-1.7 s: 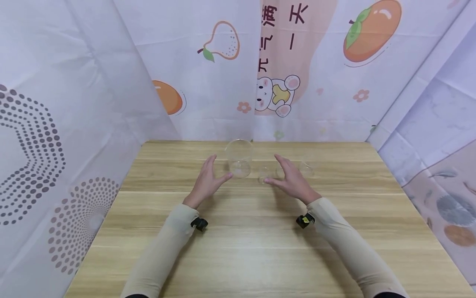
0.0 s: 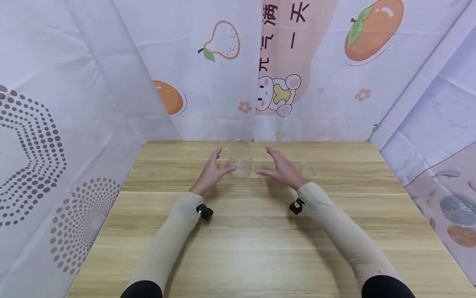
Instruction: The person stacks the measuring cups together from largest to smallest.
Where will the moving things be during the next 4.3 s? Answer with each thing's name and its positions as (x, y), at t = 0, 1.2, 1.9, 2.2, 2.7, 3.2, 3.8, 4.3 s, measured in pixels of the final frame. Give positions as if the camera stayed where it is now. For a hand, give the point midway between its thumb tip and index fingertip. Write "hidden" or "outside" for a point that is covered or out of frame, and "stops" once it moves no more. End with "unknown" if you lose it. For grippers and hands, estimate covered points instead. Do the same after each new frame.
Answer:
left hand: (226, 157) (228, 154) (233, 153) (233, 153) (233, 151) (234, 150) (237, 151) (239, 155)
right hand: (260, 159) (247, 156) (245, 154) (245, 153) (245, 153) (246, 152) (247, 154) (250, 157)

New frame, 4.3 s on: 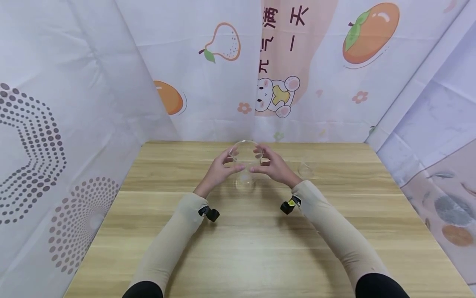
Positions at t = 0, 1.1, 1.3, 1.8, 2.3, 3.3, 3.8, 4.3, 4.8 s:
large clear measuring cup: (245, 164) (250, 176) (252, 178) (254, 187) (254, 190) (255, 194) stops
left hand: (239, 155) (245, 168) (246, 172) (248, 181) (248, 186) (248, 189) stops
right hand: (250, 157) (256, 169) (257, 173) (258, 183) (258, 188) (257, 191) stops

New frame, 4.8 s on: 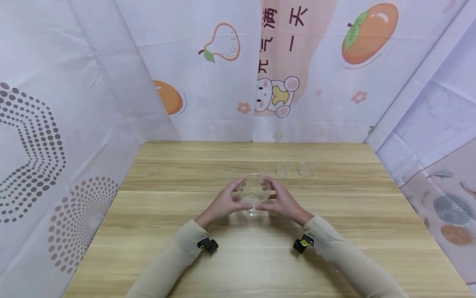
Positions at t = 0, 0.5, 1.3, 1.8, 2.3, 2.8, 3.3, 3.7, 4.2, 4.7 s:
right hand: (256, 194) (256, 193) (261, 190) (268, 182) (274, 172) (282, 161) (288, 154) (291, 151) (295, 147) (301, 145)

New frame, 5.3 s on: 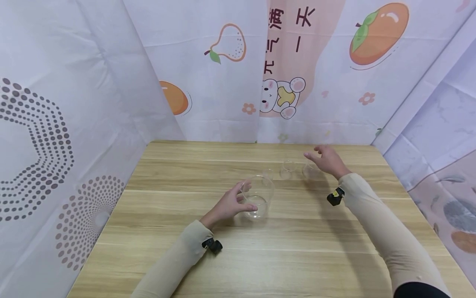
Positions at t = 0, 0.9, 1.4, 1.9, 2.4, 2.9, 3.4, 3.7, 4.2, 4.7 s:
right hand: (310, 152) (310, 160) (311, 161) (315, 163) (316, 163) (315, 162) (315, 161) (315, 160) stops

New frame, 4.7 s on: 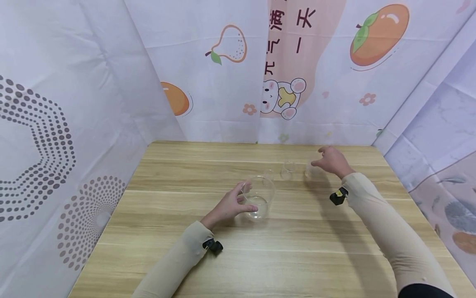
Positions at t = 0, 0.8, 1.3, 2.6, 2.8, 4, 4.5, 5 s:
medium clear measuring cup: (315, 163) (312, 160) (310, 159) (302, 158) (300, 158) (294, 160) (292, 160) (290, 161)
right hand: (316, 158) (313, 154) (311, 153) (302, 154) (301, 154) (293, 155) (290, 156) (287, 156)

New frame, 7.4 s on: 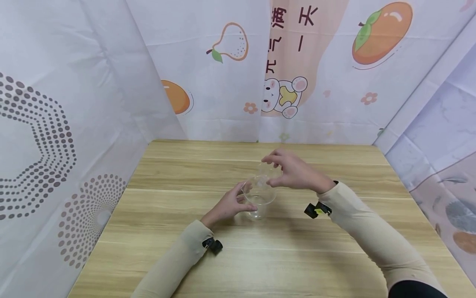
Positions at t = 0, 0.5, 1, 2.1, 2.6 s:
medium clear measuring cup: (266, 175) (262, 180) (260, 184) (258, 191) (258, 193)
right hand: (263, 173) (261, 178) (259, 181) (255, 188) (255, 190)

